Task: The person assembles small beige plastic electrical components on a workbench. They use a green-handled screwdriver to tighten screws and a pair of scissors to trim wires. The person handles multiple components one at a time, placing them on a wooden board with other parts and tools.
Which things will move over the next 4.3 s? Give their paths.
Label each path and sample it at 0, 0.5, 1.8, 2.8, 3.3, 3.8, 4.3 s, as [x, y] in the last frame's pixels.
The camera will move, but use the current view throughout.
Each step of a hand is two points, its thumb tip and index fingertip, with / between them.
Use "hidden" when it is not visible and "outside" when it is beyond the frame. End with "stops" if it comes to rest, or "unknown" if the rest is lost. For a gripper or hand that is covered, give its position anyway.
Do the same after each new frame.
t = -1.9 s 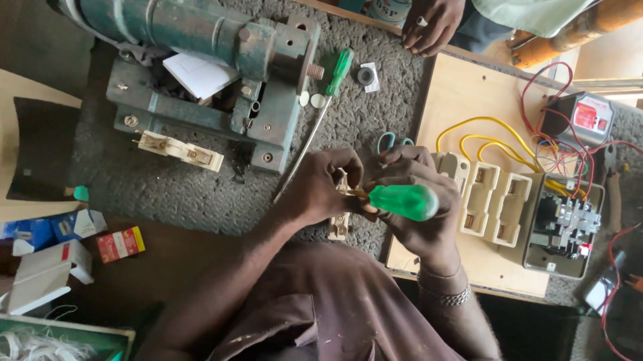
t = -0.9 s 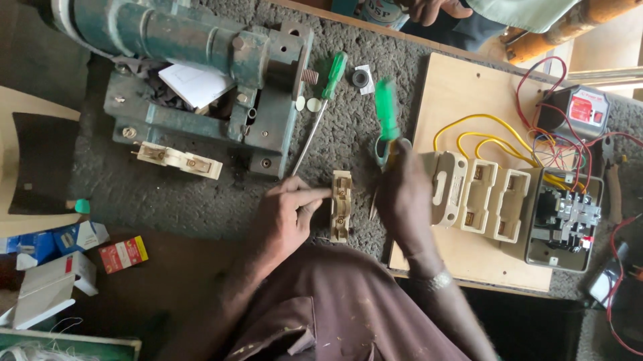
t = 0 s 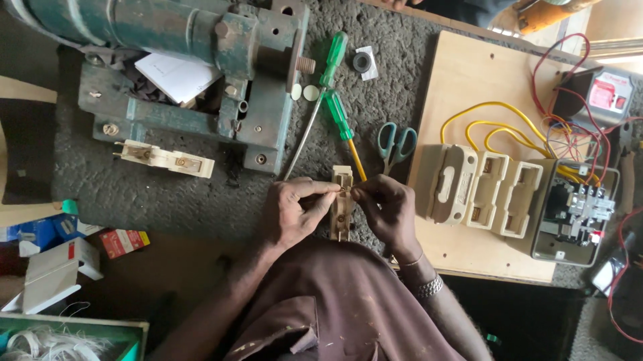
teal-handled scissors: [390, 158] [390, 158] [390, 158] [390, 158] [442, 201] [402, 193] [391, 194]
thin fuse wire: [350, 191] [349, 188] hidden hidden [403, 270] [403, 252] hidden
left hand: [333, 194]/[337, 185] [330, 193]/[334, 184] [352, 222]/[330, 187] [349, 218]/[334, 195] [352, 222]/[335, 194] [354, 220]/[333, 190] [355, 214]/[336, 190]
right hand: [356, 190]/[358, 191] [356, 188]/[362, 186] [352, 192]/[355, 189] [375, 180]/[397, 147] [406, 208]/[409, 202] [376, 198]/[375, 191] [360, 194]/[367, 186]

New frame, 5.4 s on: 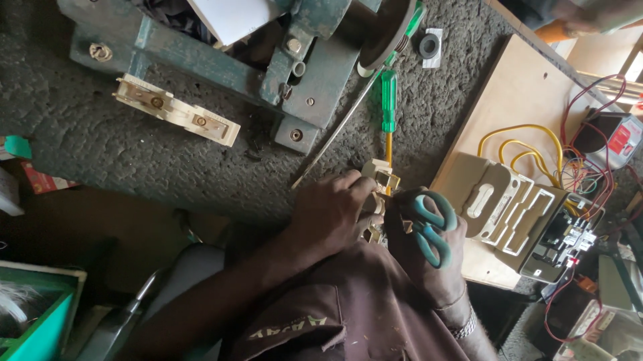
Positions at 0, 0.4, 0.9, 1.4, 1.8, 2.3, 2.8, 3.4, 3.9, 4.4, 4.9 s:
teal-handled scissors: [419, 220] [402, 226] [425, 211] [448, 223] [431, 213] [437, 226] [432, 221] [430, 234] [430, 227] [450, 215] [442, 213]
left hand: [380, 223]/[370, 186] [377, 217]/[375, 184] [374, 217]/[368, 188] [380, 218]/[365, 187] [379, 217]/[363, 194] [375, 219]/[361, 191] [373, 220]/[358, 192] stops
right hand: [418, 217]/[412, 191] [401, 198]/[391, 206] [393, 202]/[401, 202] [402, 205]/[410, 203] [394, 203]/[396, 197] [392, 206]/[399, 203] [391, 198]/[399, 196] [393, 205]/[397, 205] [394, 202]/[399, 203] [401, 199]/[409, 192] [398, 200]/[408, 193]

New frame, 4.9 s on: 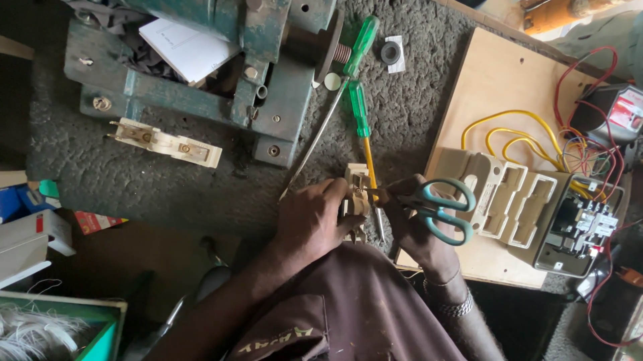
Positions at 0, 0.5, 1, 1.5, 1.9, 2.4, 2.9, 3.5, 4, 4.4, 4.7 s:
green-handled screwdriver with yellow shaft: [365, 138] [365, 138] [365, 138] [365, 138] [365, 138] [352, 120] [467, 178] [496, 232] [459, 233] [457, 240] [454, 252]
teal-handled scissors: [420, 205] [419, 197] [416, 205] [440, 160] [393, 123] [386, 126] stops
beige fuse carrier: [357, 201] [357, 202] [358, 200] [356, 199] [352, 199] [342, 193] [352, 189] [347, 179] stops
left hand: [364, 218]/[341, 199] [363, 221]/[342, 197] [362, 219]/[343, 197] [360, 218]/[341, 193] [367, 222]/[338, 197] [332, 206]/[330, 191] [351, 204]/[344, 190] [344, 200]/[332, 196] [346, 198]/[340, 187] [348, 201]/[336, 187] [342, 200]/[342, 176]
right hand: [381, 199]/[390, 191] [382, 197]/[394, 182] [382, 199]/[389, 192] [400, 170]/[403, 174] [383, 145]/[406, 127] [363, 130]/[366, 111] [467, 176]/[498, 160] [508, 223]/[521, 211] [464, 250]/[477, 226] [463, 266]/[483, 235] [483, 281]/[467, 240]

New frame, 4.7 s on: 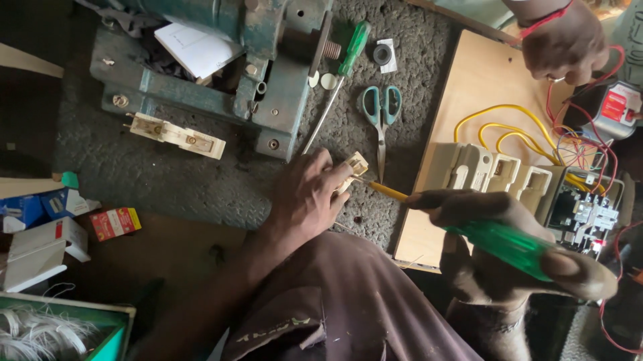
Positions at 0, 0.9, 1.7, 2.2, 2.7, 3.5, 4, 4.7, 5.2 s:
green-handled screwdriver with yellow shaft: [447, 222] [436, 198] [420, 193] [411, 189] [407, 184] [413, 189] [399, 195] [408, 188] [396, 186]
right hand: [475, 246]/[459, 210] [458, 218]/[475, 165] [410, 200]/[549, 183] [409, 200]/[532, 204] [413, 197]/[522, 181] [413, 211]/[433, 206] [397, 217]/[430, 186] [433, 200]/[458, 175] [402, 189]/[450, 165]

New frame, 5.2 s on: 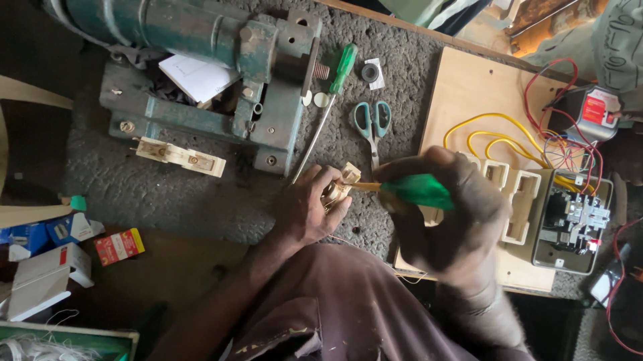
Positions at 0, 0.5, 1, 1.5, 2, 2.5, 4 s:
green-handled screwdriver with yellow shaft: [383, 188] [375, 194] [512, 262] [367, 160] [363, 168] stops
beige fuse carrier: [339, 187] [339, 187] [337, 185] [343, 187] [339, 188] [330, 198] [328, 206]
thin fuse wire: [338, 239] [339, 239] [338, 239] [333, 240] [327, 242] [321, 243] [321, 162]
left hand: [348, 199]/[338, 178] [349, 198]/[333, 167] [348, 199]/[331, 173] [346, 202]/[339, 188] [341, 204]/[342, 198] [308, 226]/[308, 216] [240, 156]/[231, 141]
right hand: [389, 189]/[427, 163] [453, 197]/[435, 181] [462, 201]/[466, 155] [368, 180]/[363, 135] [355, 196]/[344, 167] [350, 193]/[344, 166] [325, 235]/[344, 227]

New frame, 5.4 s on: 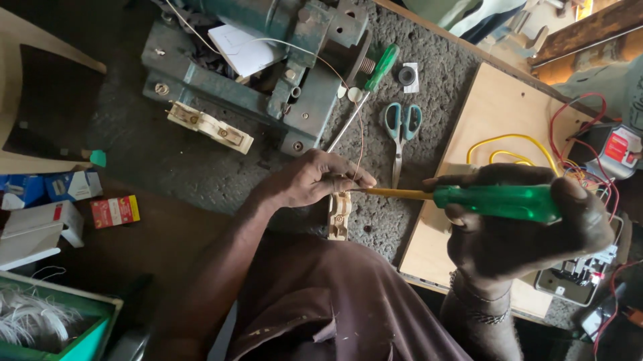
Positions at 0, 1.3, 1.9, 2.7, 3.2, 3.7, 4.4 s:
green-handled screwdriver with yellow shaft: [435, 197] [406, 185] [360, 182] [403, 187] [395, 190] [391, 181] [377, 187]
thin fuse wire: [360, 125] [355, 127] [359, 130] [355, 118] [339, 119] [333, 115] [331, 120]
left hand: [354, 188]/[370, 184] [349, 192]/[358, 187] [348, 194]/[364, 184] [358, 202]/[356, 186] [356, 201]/[361, 190] [352, 194]/[364, 189] [350, 196]/[354, 175]
right hand: [463, 195]/[566, 177] [453, 200]/[486, 150] [458, 173]/[430, 185] [381, 192]/[403, 143] [379, 203]/[378, 174] [385, 203]/[386, 174] [370, 197]/[369, 176]

